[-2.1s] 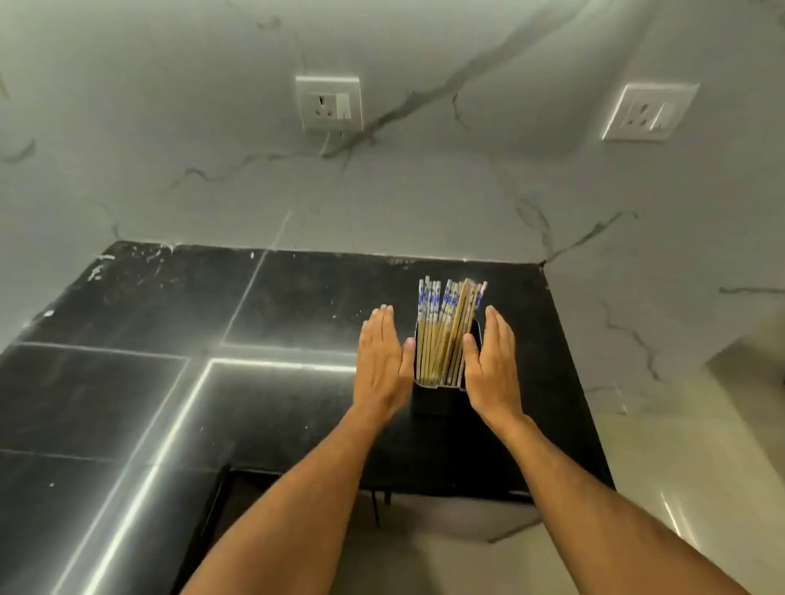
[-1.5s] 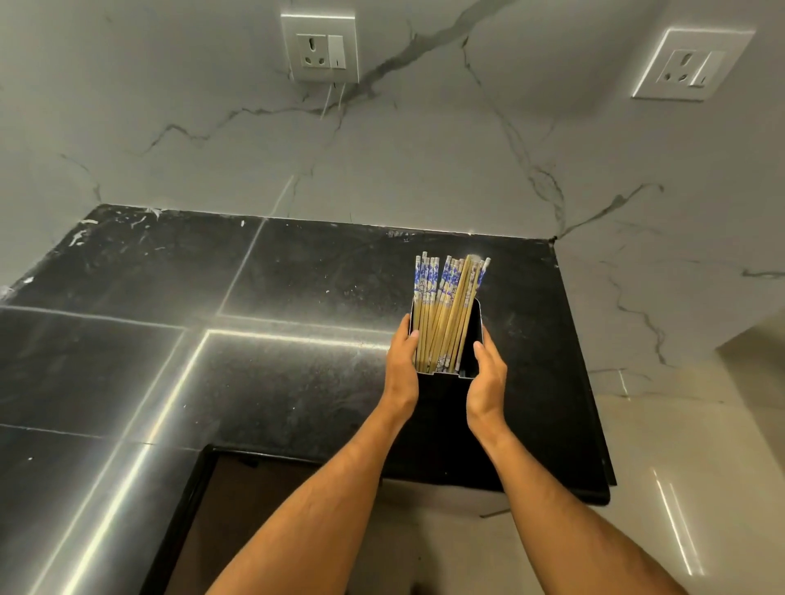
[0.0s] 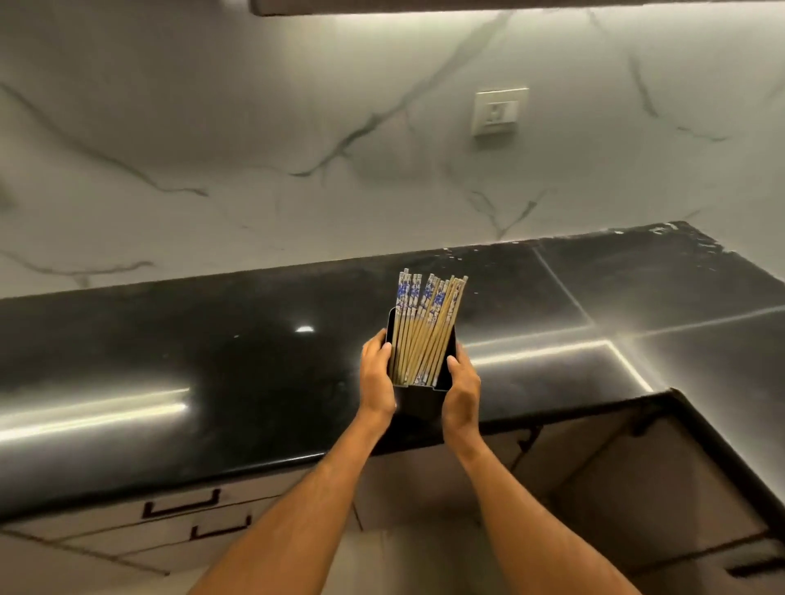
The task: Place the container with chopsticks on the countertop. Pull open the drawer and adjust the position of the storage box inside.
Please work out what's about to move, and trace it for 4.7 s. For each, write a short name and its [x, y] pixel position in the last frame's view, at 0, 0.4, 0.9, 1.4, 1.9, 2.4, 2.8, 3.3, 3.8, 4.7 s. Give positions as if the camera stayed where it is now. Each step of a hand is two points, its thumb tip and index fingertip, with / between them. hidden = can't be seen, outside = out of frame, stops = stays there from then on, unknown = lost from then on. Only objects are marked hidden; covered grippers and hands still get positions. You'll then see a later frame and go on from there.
black chopstick container: [420, 374] [269, 373] [188, 373] [155, 382] [169, 383] [159, 384] stops
brown drawer with white interior: [184, 503] [184, 503] [184, 503] [184, 503] [184, 503] [184, 503] [184, 503] [184, 503] [185, 510] outside
left hand: [383, 345]/[391, 332] [225, 356]/[238, 341] [136, 359]/[157, 344] [110, 363]/[126, 346] [128, 357]/[138, 346] [87, 411]/[90, 386] [96, 516]/[99, 478] [158, 550]/[170, 531] [186, 512]/[184, 521] outside
right hand: [450, 357]/[439, 333] [292, 351]/[283, 329] [205, 348]/[198, 330] [171, 357]/[167, 337] [178, 352]/[181, 337] [166, 408]/[194, 380] [165, 510]/[184, 475] [194, 535]/[193, 514] [189, 518]/[199, 510] outside

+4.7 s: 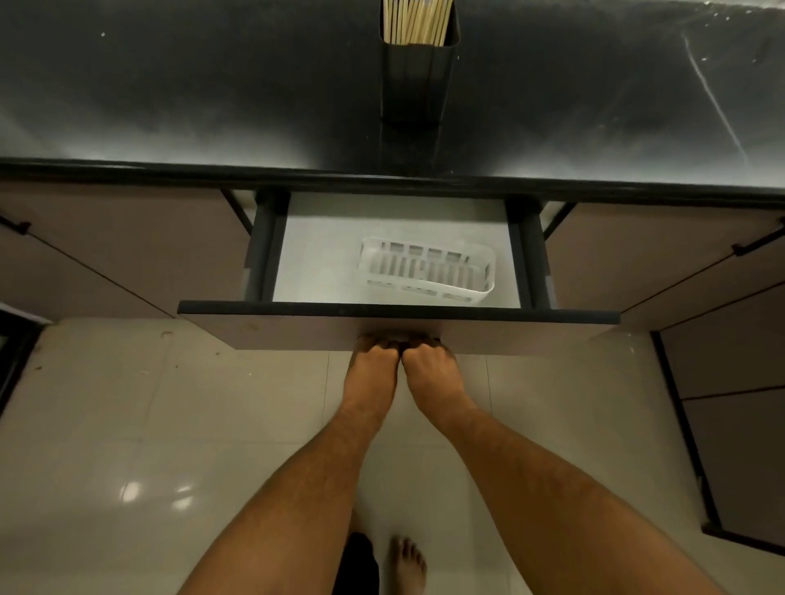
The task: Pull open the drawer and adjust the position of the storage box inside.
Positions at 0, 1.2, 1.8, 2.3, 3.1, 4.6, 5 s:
brown drawer with white interior: [399, 319] [401, 371] [410, 298] stops
white slotted plastic storage box: [427, 270] [427, 270] [427, 270] [422, 345] [416, 343] [411, 336] [411, 336]
left hand: [393, 361]/[396, 353] [391, 470]/[397, 442] [387, 430]/[398, 401] [364, 356]/[364, 337] [345, 341]/[345, 328] [373, 187]/[365, 154] [405, 19]/outside
right hand: [408, 364]/[405, 356] [413, 485]/[399, 455] [453, 434]/[444, 410] [490, 361]/[485, 344] [489, 360]/[492, 324] [452, 201]/[480, 153] [450, 29]/outside

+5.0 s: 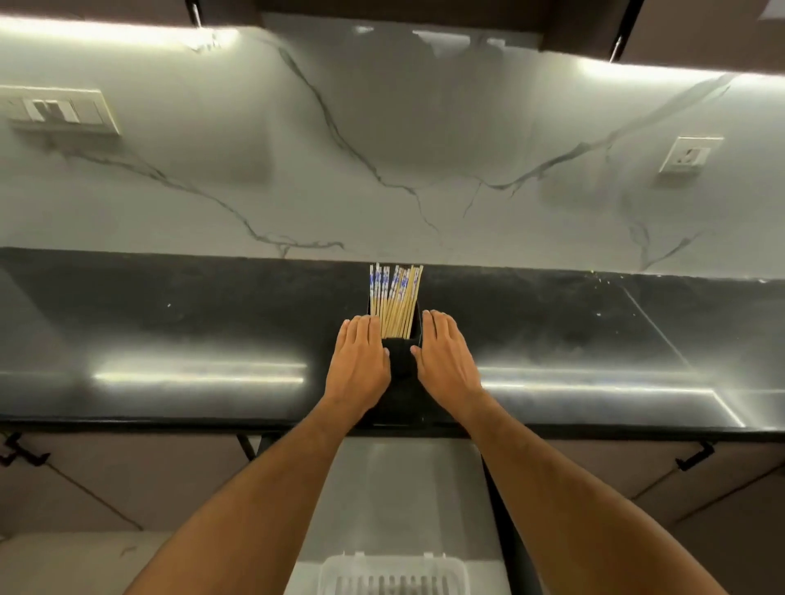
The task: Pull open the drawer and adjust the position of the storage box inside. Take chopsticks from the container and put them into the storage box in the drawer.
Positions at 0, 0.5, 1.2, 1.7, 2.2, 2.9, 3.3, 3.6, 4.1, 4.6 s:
bunch of blue-patterned wooden chopsticks: hidden hidden hidden [380, 295] [381, 297] [384, 301] [386, 299] [393, 278] [400, 278] [409, 289]
left hand: [383, 348]/[377, 323] [388, 310]/[380, 298] [377, 297]/[376, 295] [380, 294]/[380, 288] [381, 297]/[384, 293] [376, 303]/[378, 303] [376, 302]/[372, 295] [389, 271]/[389, 264] [406, 281]/[416, 290] [415, 291]/[425, 300]
right hand: [413, 349]/[425, 315] [388, 315]/[398, 292] [387, 294]/[390, 286] [383, 292]/[383, 284] [381, 289]/[386, 279] [381, 286]/[383, 282] [388, 279]/[388, 276] [399, 245]/[394, 239] [397, 245]/[407, 198] [408, 245]/[412, 211]

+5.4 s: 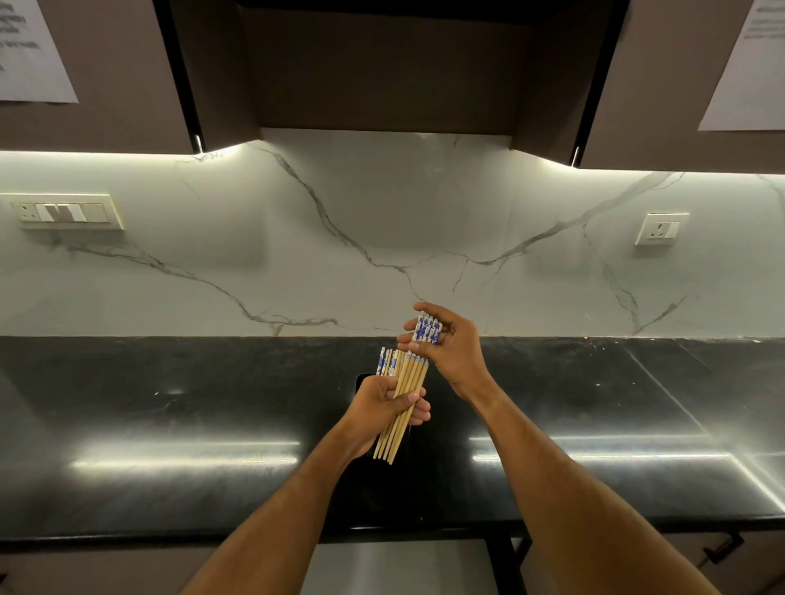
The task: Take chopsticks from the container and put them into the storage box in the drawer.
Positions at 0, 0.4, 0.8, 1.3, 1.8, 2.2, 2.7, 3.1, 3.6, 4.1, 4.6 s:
bunch of blue-patterned wooden chopsticks: [407, 388] [416, 411] [408, 427] [374, 518] outside outside outside outside outside stops
left hand: [413, 394]/[421, 394] [423, 418]/[426, 422] [413, 435]/[412, 435] [359, 525]/[364, 514] outside outside outside outside outside outside outside
right hand: [412, 344]/[418, 310] [428, 369]/[439, 336] [439, 383]/[459, 344] [391, 521]/[382, 510] outside outside outside outside outside outside outside

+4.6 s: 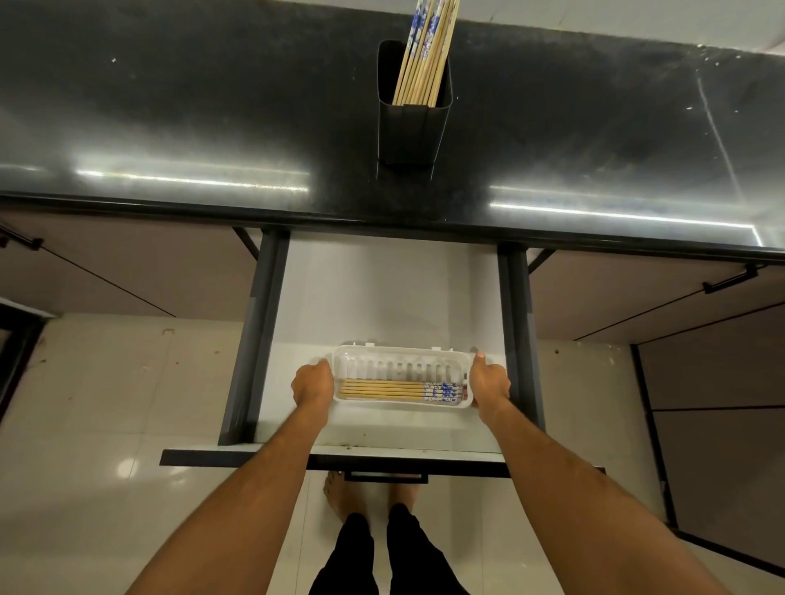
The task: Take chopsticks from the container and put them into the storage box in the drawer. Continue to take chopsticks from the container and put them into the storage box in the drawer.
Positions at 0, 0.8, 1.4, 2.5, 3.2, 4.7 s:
left hand: [321, 362]/[331, 376] [323, 366]/[331, 378] [350, 279]/[336, 261] [414, 19]/outside [421, 6]/[424, 17] [414, 35]/[415, 13]
right hand: [476, 352]/[467, 369] [476, 355]/[465, 372] [438, 278]/[460, 260] [419, 18]/outside [441, 29]/[432, 11] [421, 11]/[428, 7]

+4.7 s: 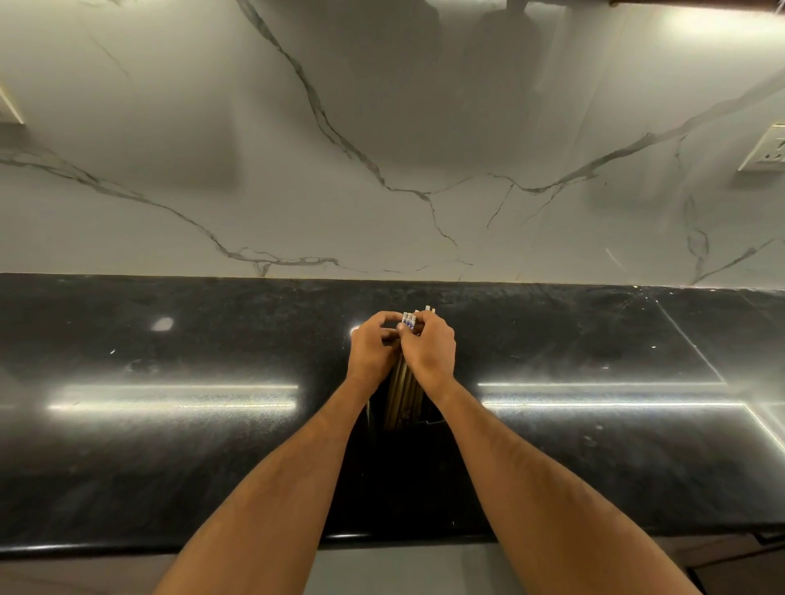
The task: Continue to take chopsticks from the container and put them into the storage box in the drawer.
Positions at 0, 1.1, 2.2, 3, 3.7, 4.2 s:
bunch of blue-patterned wooden chopsticks: [404, 368] [414, 342] [420, 416] [384, 350] [385, 346] [402, 354]
single blue-patterned wooden chopstick: hidden hidden [486, 304] [415, 321] hidden hidden
left hand: [400, 339]/[399, 320] [418, 325]/[426, 322] [435, 406]/[449, 411] [387, 330]/[397, 323] [380, 325]/[392, 317] [403, 335]/[416, 326]
right hand: [405, 325]/[411, 317] [415, 287]/[425, 280] [535, 234]/[529, 229] [459, 376]/[455, 355] [434, 404]/[418, 379] [418, 383]/[408, 397]

